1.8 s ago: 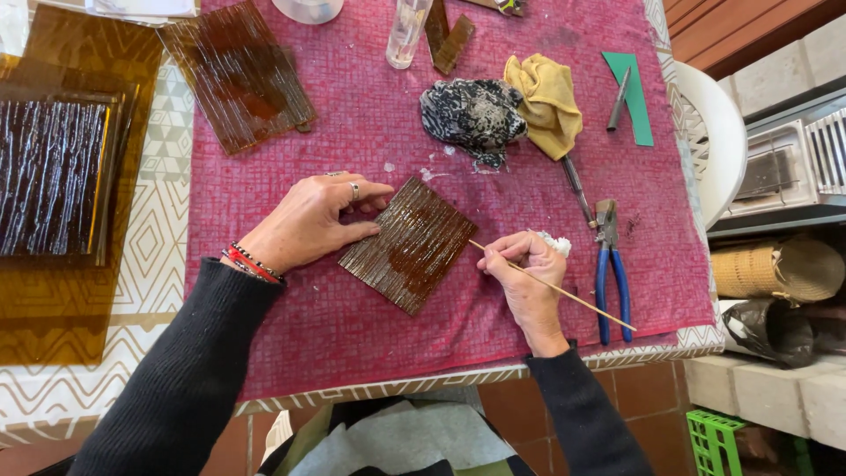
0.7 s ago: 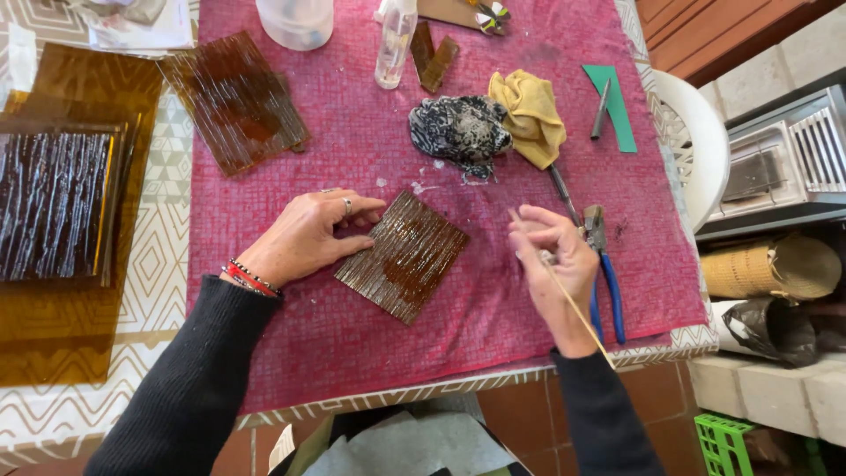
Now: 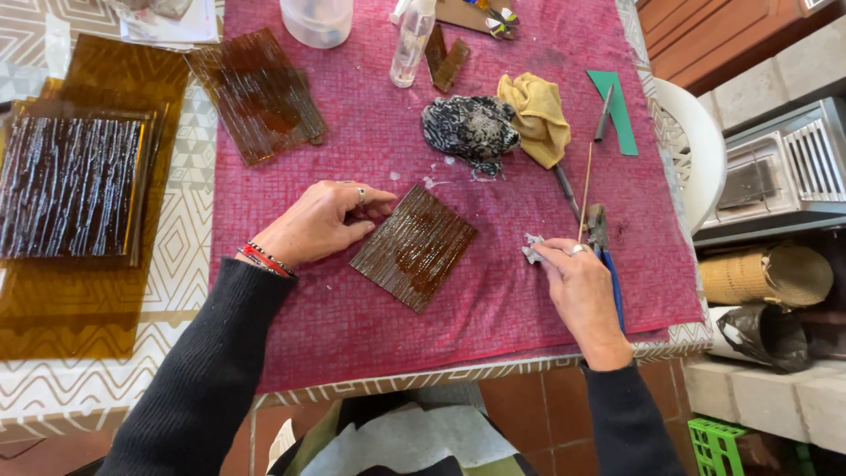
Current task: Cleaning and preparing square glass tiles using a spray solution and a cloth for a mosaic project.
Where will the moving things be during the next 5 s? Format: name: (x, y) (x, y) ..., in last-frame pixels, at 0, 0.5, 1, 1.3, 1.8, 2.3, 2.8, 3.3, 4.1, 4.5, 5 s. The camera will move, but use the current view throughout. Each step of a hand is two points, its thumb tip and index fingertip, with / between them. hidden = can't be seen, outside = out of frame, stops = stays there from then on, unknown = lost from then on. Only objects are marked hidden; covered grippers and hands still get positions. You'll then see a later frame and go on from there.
crumpled white tissue: (534, 249) (427, 268) (396, 272) (382, 263) (400, 203) (362, 234) (359, 251) (417, 222) (454, 237) (468, 289) (519, 267)
left hand: (369, 227)/(392, 197) (367, 233)/(393, 194) (356, 185)/(371, 151) (326, 154)/(332, 123) (326, 155)/(332, 125) (325, 154)/(331, 124) (328, 160)/(336, 130) (328, 161)/(336, 131) (326, 164)/(335, 135) (335, 179)/(347, 155) (422, 303)/(384, 238)
right hand: (536, 262)/(534, 246) (450, 280)/(436, 267) (416, 292)/(400, 280) (406, 272)/(391, 262) (417, 218)/(399, 210) (394, 238)/(373, 230) (382, 269)/(366, 253) (434, 242)/(413, 232) (465, 256)/(450, 248) (474, 301)/(467, 283) (532, 276)/(531, 260)

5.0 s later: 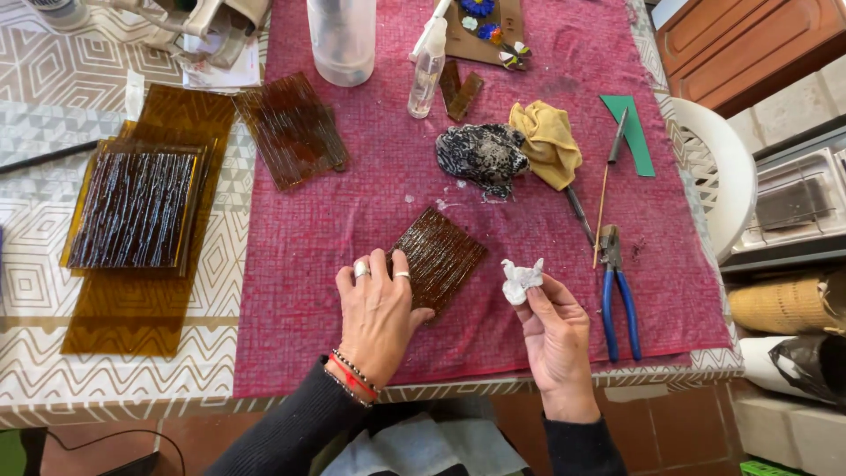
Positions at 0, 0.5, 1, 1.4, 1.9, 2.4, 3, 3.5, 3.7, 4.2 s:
square amber textured glass tile: (428, 263) (443, 260) (452, 261) (443, 266) (433, 256) (426, 268) (423, 270) (433, 276) (449, 276) (447, 282)
crumpled white tissue: (521, 280) (545, 290) (557, 292) (553, 290) (548, 288) (516, 276) (436, 218) (521, 255) (500, 251) (463, 298)
left hand: (429, 313)/(394, 251) (417, 277)/(405, 226) (452, 312)/(468, 294) (432, 328)/(446, 313) (406, 305)/(423, 291) (391, 338)/(410, 310) (384, 345)/(407, 309) (420, 351)/(433, 316) (448, 354)/(449, 329) (369, 259)/(378, 248)
right hand: (536, 290)/(535, 274) (559, 299)/(560, 285) (572, 302)/(572, 287) (568, 300)/(568, 287) (561, 296)/(560, 285) (520, 287)/(522, 274) (448, 224)/(441, 221) (524, 267)/(522, 257) (509, 260)/(506, 244) (480, 318)/(464, 310)

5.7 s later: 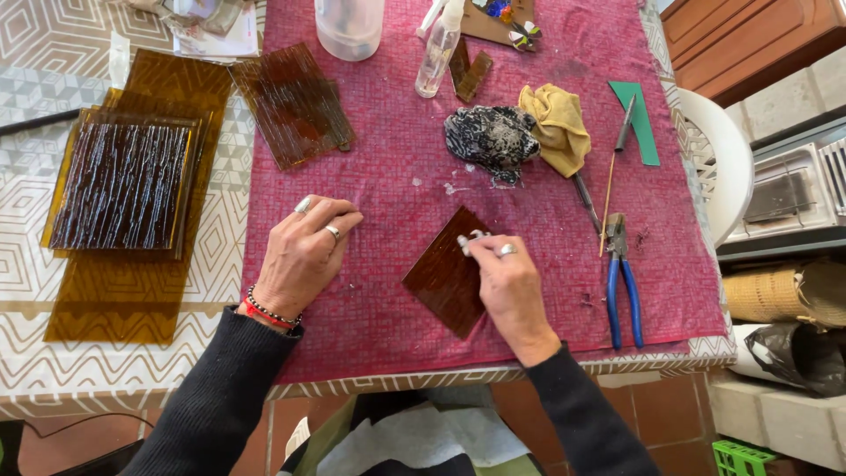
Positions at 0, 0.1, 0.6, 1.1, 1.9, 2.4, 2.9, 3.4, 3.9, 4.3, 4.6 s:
thin wooden skewer: (607, 205) (607, 205) (607, 205) (607, 205) (607, 205) (603, 204) (649, 226) (544, 259) (525, 276) (524, 278) (571, 279)
crumpled white tissue: (469, 242) (465, 255) (443, 240) (413, 267) (454, 289) (486, 272) stops
right hand: (468, 262)/(457, 252) (480, 269)/(468, 257) (448, 262)/(432, 254) (428, 273)/(417, 273) (465, 302)/(452, 290) (590, 238)/(608, 236) (626, 239)/(621, 234) (472, 248)/(482, 251) (461, 256)/(467, 257) (460, 259)/(464, 260) (517, 231)/(527, 232)

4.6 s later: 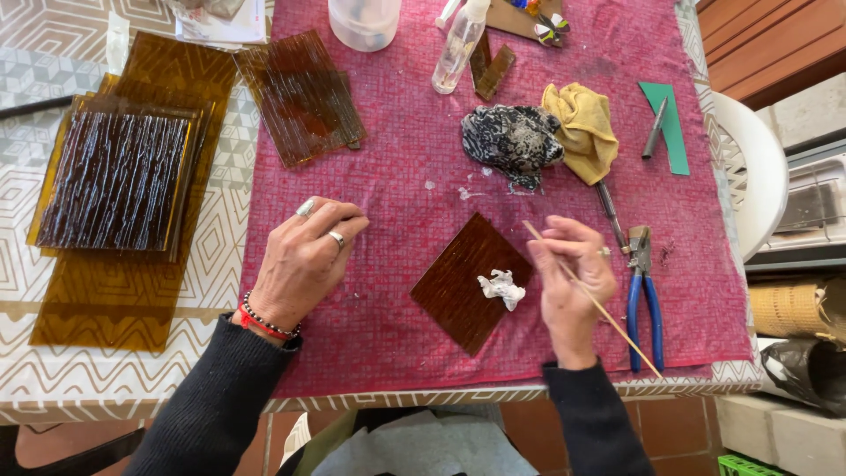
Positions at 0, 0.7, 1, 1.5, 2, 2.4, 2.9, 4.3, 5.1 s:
thin wooden skewer: (592, 300) (612, 244) stops
crumpled white tissue: (502, 288) (490, 287) (457, 338) (462, 283) (454, 292) (457, 313) (465, 307) (416, 295) (595, 195)
left hand: (346, 238)/(364, 221) (349, 229)/(358, 219) (350, 226)/(359, 218) (351, 230)/(360, 221) (349, 229)/(358, 220) (349, 228)/(358, 219) (350, 229)/(359, 220) (353, 228)/(358, 219) (473, 360)/(431, 283)
right hand: (534, 242)/(545, 244) (497, 303)/(494, 273) (475, 352)/(459, 337) (468, 278)/(466, 269) (475, 319)/(460, 291) (474, 334)/(437, 296) (479, 337)/(452, 310) (414, 308)/(410, 283) (491, 147)/(527, 83)

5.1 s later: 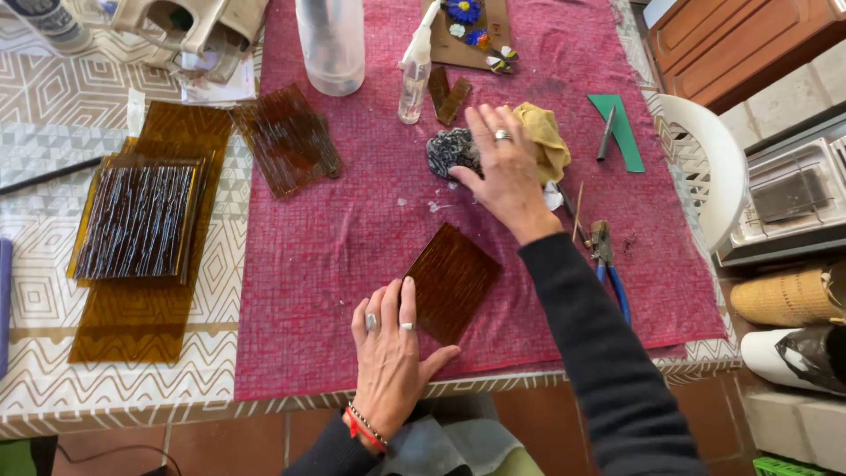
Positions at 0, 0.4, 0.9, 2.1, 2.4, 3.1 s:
black-and-white patterned cloth: (465, 153) (436, 267) (437, 288) (445, 288) (458, 296) (470, 280)
left hand: (455, 351)/(408, 281) (459, 350)/(392, 281) (460, 360)/(392, 290) (410, 362)/(321, 301) (403, 350)/(328, 294) (462, 348)/(398, 283)
right hand: (454, 167)/(472, 111) (432, 271)/(434, 233) (413, 308)/(417, 287) (412, 290)/(416, 272) (426, 307)/(431, 286) (423, 285)/(433, 271)

